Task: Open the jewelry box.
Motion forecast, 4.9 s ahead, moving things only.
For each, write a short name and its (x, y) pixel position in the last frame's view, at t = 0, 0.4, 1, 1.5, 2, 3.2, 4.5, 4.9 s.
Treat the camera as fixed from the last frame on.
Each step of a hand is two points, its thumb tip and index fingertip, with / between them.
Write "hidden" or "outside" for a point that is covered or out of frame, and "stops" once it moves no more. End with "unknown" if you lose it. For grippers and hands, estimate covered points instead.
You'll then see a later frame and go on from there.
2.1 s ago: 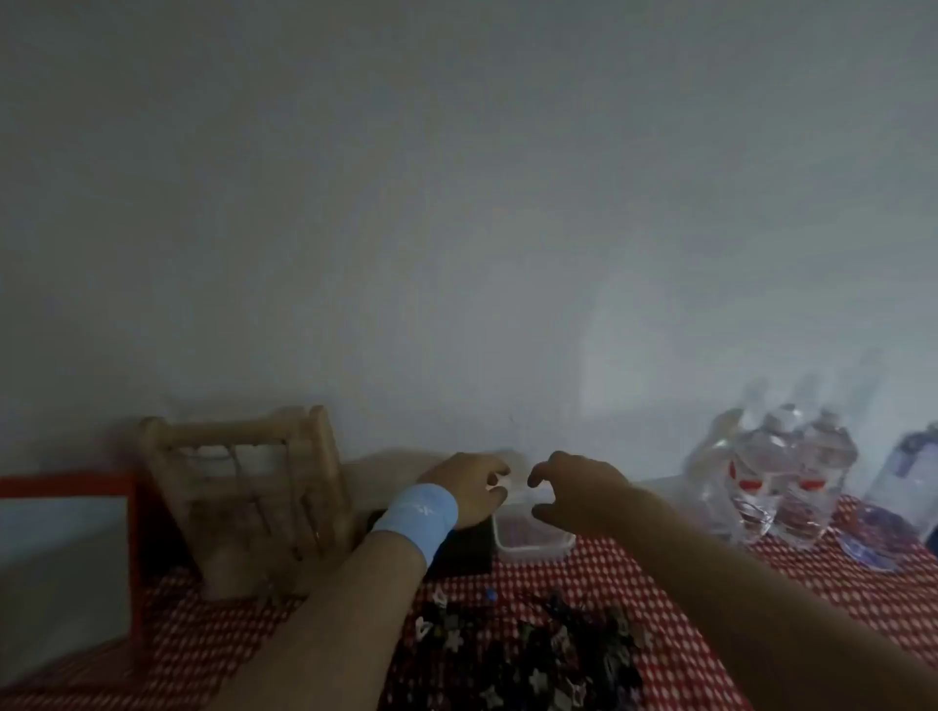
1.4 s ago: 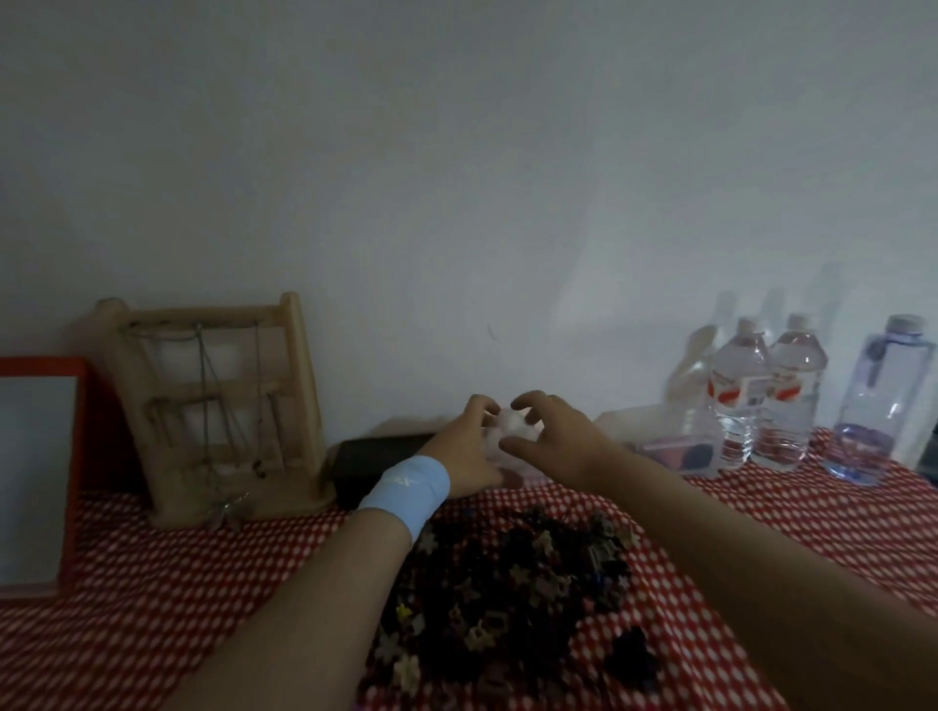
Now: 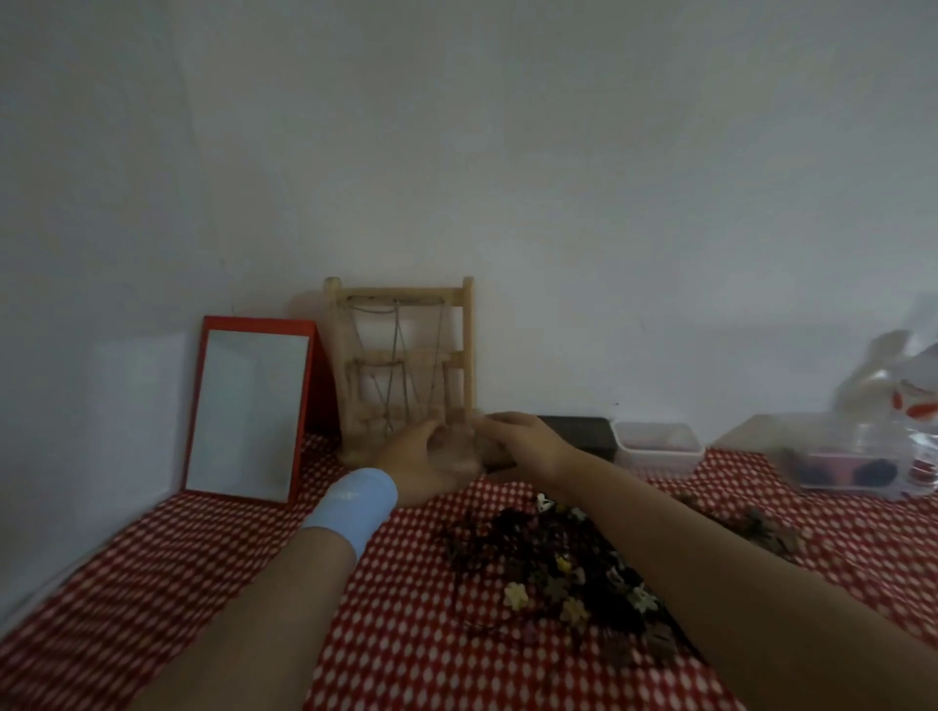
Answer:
dark translucent jewelry box: (575, 440) (575, 440) (575, 440) (575, 440) (595, 438) (554, 436) (551, 425) (545, 426)
small clear plastic cup: (454, 449) (432, 467) (422, 491) stops
clear plastic cup lid: (478, 444) (455, 434) (618, 422) (732, 436) hidden (736, 469) stops
left hand: (482, 475)/(455, 431) (437, 479)/(433, 463) (590, 415)/(587, 403) (656, 436)/(661, 415) (569, 439)/(572, 424) (518, 431)/(517, 421) (528, 434)/(535, 424) (542, 450)/(547, 459)
right hand: (470, 413)/(471, 427) (461, 446)/(461, 421) (609, 444)/(612, 397) (707, 441)/(739, 437) (619, 436)/(604, 427) (594, 440)/(573, 413) (598, 429)/(585, 406) (582, 442)/(574, 397)

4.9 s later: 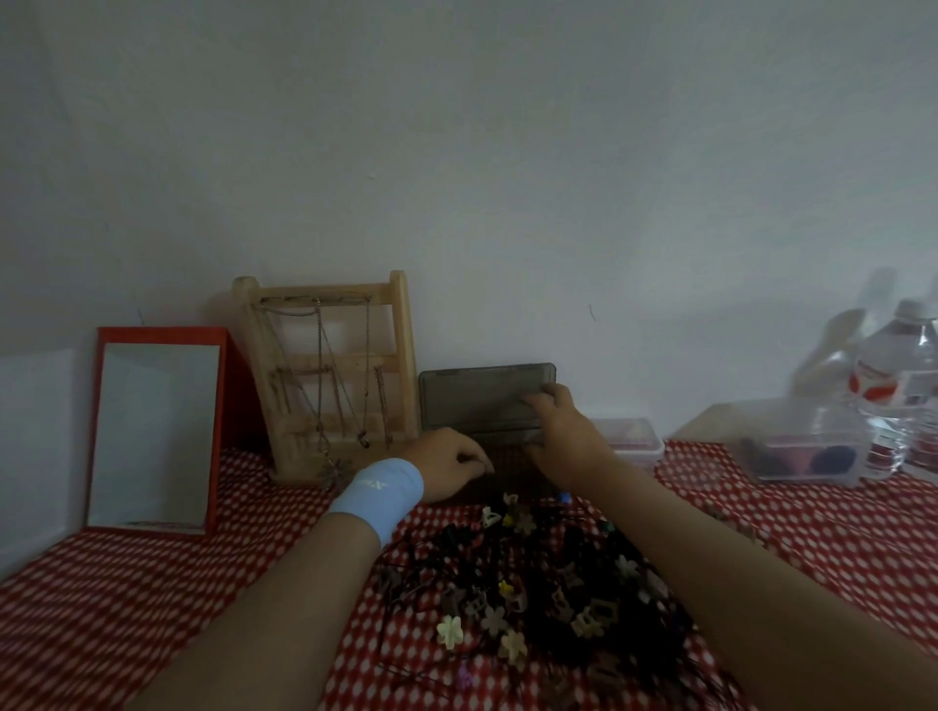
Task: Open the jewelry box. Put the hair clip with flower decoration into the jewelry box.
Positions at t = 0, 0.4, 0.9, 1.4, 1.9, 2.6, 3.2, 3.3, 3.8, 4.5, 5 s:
small white claw clip: (490, 516) (490, 516) (490, 516) (481, 529) (469, 445) hidden hidden hidden hidden hidden hidden
beige claw clip: hidden hidden hidden hidden (513, 513) (512, 514) (512, 516) (512, 515) (520, 520) (472, 474) (472, 474)
left hand: (486, 459)/(493, 468) (485, 461)/(482, 424) (484, 449)/(490, 426) (483, 511)/(500, 501) (465, 435)/(474, 434) (503, 522)/(508, 514) (511, 520)/(516, 503) (512, 525)/(514, 512) (515, 521)/(527, 498) (462, 462)/(475, 456) (470, 528)/(482, 503)
right hand: (531, 447)/(523, 397) (530, 467)/(518, 410) (516, 456)/(511, 449) (504, 525)/(508, 504) (520, 447)/(507, 418) (523, 518)/(509, 516) (538, 481)/(523, 482) (551, 511)/(530, 509) (569, 532)/(562, 532) (514, 476)/(496, 479) (516, 520)/(502, 507)

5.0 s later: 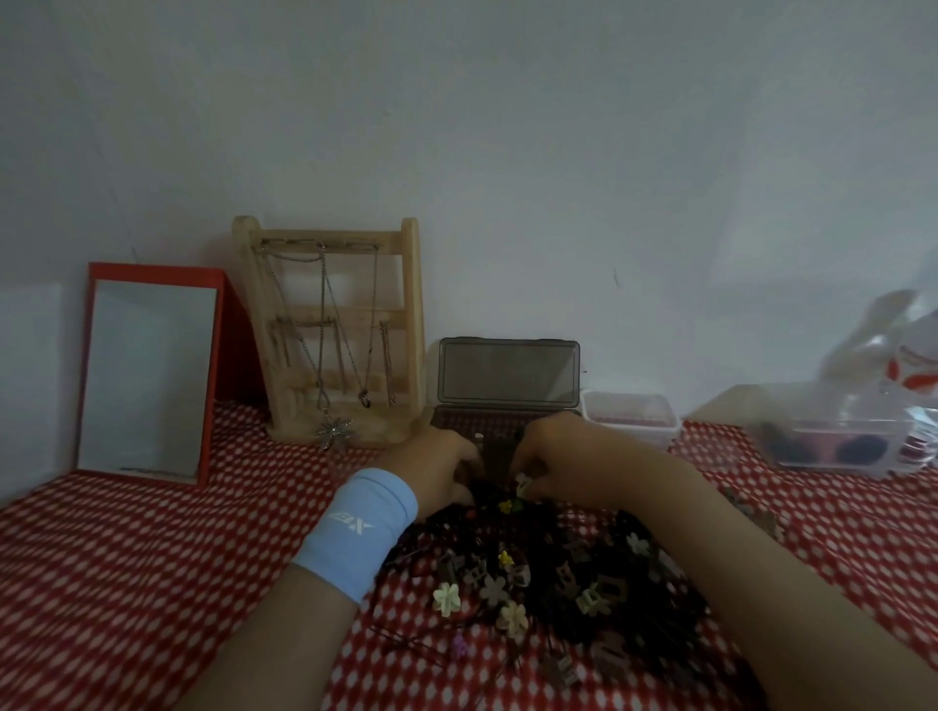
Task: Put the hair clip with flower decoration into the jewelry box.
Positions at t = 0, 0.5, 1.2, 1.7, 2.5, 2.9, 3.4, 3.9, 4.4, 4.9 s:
cream flower hair clip: (447, 598) (447, 598) (447, 598) (447, 598) (447, 598) (446, 601) (450, 563) (433, 562) (453, 521) (496, 411)
left hand: (473, 495)/(487, 470) (438, 495)/(454, 483) (457, 411)/(470, 390) (456, 526)/(460, 515) (441, 573)/(422, 555) (453, 597)/(458, 576) (453, 579)/(451, 547) (436, 581)/(453, 550) (457, 547)/(470, 502) (499, 411)/(502, 384)
right hand: (522, 490)/(508, 475) (502, 469)/(466, 471) (500, 405)/(480, 397) (466, 533)/(458, 525) (465, 562)/(466, 555) (466, 566)/(474, 563) (508, 489)/(477, 481) (488, 589)/(464, 600) (487, 524)/(476, 515) (529, 399)/(509, 369)

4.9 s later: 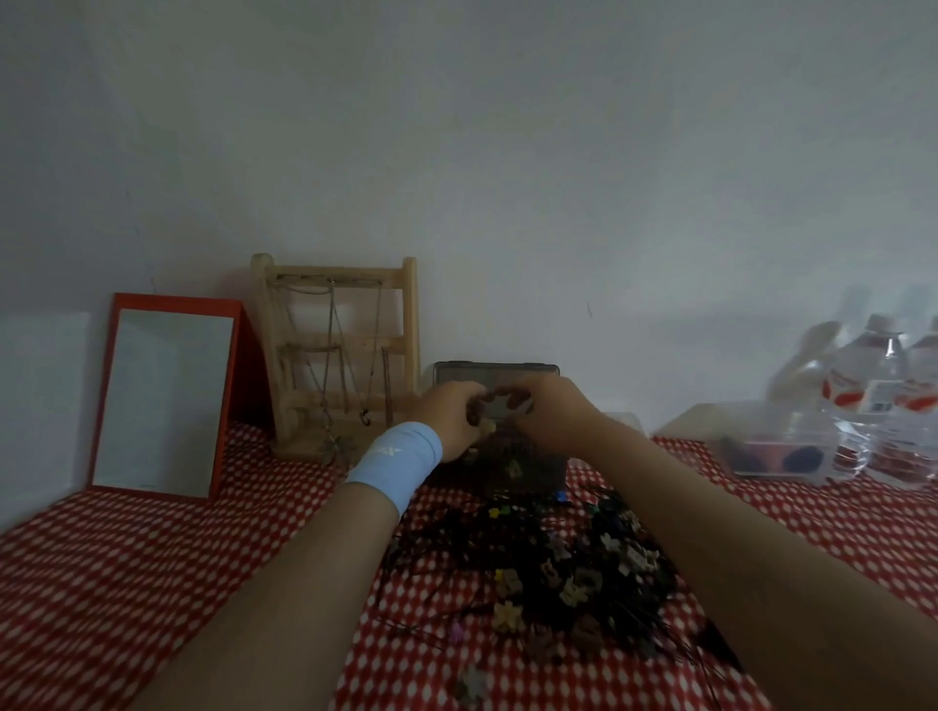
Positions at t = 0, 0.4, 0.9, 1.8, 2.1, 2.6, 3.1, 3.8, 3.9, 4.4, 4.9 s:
tan flower hair clip: (507, 616) (507, 616) (513, 617) (472, 646) hidden hidden hidden hidden hidden hidden hidden
grey flower hair clip: (472, 685) (472, 685) (472, 685) (478, 674) (481, 671) (469, 482) hidden hidden hidden hidden hidden
brown flower hair clip: (541, 644) (541, 644) (541, 644) (541, 644) (545, 642) (528, 505) (518, 418) hidden hidden hidden hidden
left hand: (488, 426)/(491, 402) (491, 494)/(490, 482) (519, 621)/(521, 595) (495, 701)/(500, 651) (503, 664)/(511, 645) (486, 488)/(495, 482) (498, 437)/(509, 411) (568, 551)/(574, 538) (566, 545)/(572, 537) (543, 447)/(546, 436) (552, 434)/(554, 449)
right hand: (514, 415)/(497, 390) (509, 509)/(491, 513) (515, 567)/(508, 559) (521, 616)/(512, 619) (539, 631)/(529, 624) (513, 562)/(505, 555) (527, 426)/(512, 419) (615, 516)/(588, 500) (617, 513)/(592, 504) (588, 436)/(563, 443) (580, 430)/(555, 434)

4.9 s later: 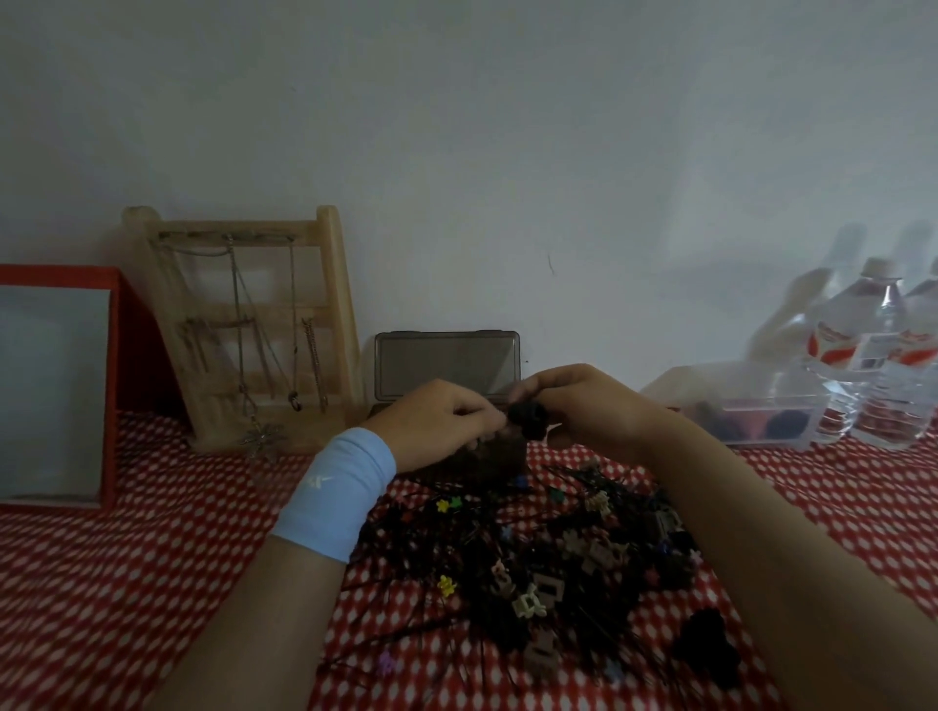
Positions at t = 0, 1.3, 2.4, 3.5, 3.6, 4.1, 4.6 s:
left hand: (504, 415)/(507, 432) (552, 541)/(550, 527) (530, 605)/(531, 576) (476, 416)/(483, 399) (497, 453)/(505, 443) (529, 584)/(517, 558) (520, 584)/(521, 571)
right hand: (539, 408)/(509, 413) (573, 516)/(566, 510) (559, 548)/(552, 533) (507, 406)/(496, 400) (524, 435)/(514, 435) (610, 565)/(586, 542) (614, 501)/(582, 496)

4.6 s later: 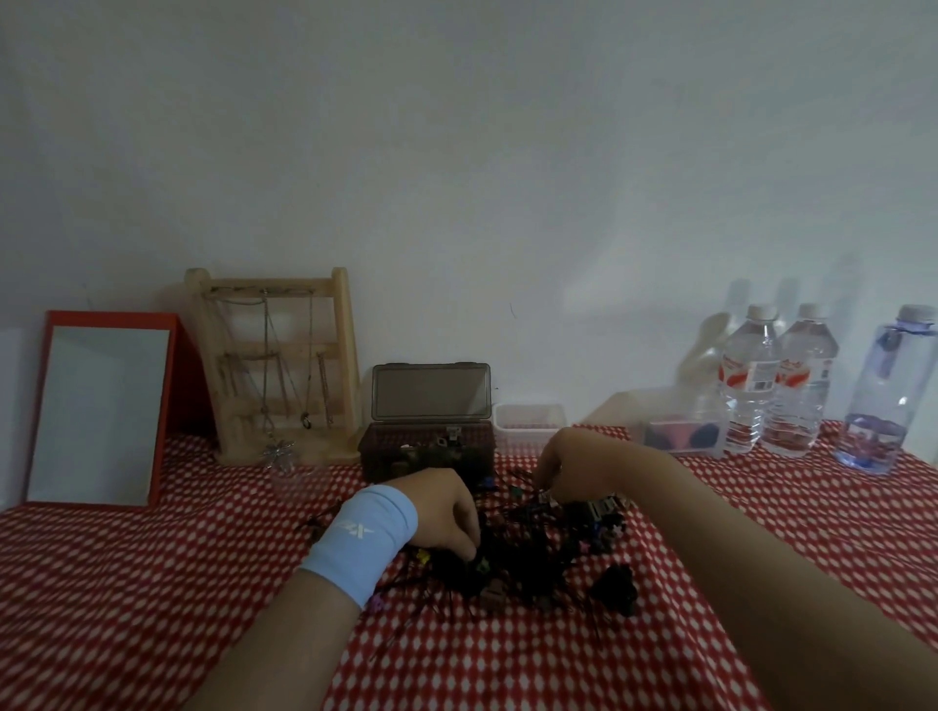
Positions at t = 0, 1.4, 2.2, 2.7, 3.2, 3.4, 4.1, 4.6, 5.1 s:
left hand: (480, 547)/(482, 541) (462, 424)/(470, 404) (588, 498)/(594, 471) (606, 507)/(616, 495) (564, 468)/(570, 452) (530, 444)/(542, 434) (426, 423)/(436, 404) (583, 479)/(595, 478) (581, 490)/(586, 484)
right hand: (556, 488)/(533, 487) (487, 421)/(477, 416) (614, 492)/(592, 464) (615, 479)/(607, 476) (594, 469)/(576, 455) (577, 449)/(548, 414) (461, 422)/(449, 400) (592, 472)/(582, 472) (604, 489)/(591, 484)

